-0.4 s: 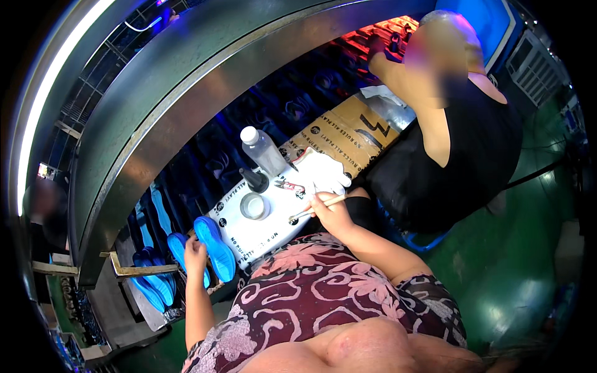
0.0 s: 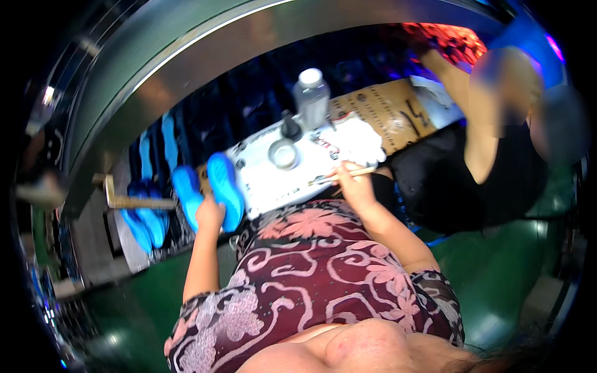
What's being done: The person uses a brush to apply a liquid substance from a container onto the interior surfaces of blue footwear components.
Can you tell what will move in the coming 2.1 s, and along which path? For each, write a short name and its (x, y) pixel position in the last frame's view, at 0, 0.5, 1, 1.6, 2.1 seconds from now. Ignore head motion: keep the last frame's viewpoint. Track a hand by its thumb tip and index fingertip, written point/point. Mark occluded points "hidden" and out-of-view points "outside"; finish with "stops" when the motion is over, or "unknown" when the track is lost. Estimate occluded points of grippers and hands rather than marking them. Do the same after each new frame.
stack of blue shoe soles: (226, 191) (231, 178) (239, 143) (245, 147) (243, 152)
wooden-handled brush: (343, 175) (337, 171) (317, 181) (316, 186) (316, 189)
left hand: (218, 204)/(208, 199) (234, 197)/(236, 189) (265, 182)/(248, 163) (268, 186)/(253, 166) (266, 188)/(254, 167)
right hand: (333, 166)/(325, 176) (333, 156)/(325, 170) (304, 169)/(306, 179) (303, 176)/(306, 184) (302, 181)/(307, 187)

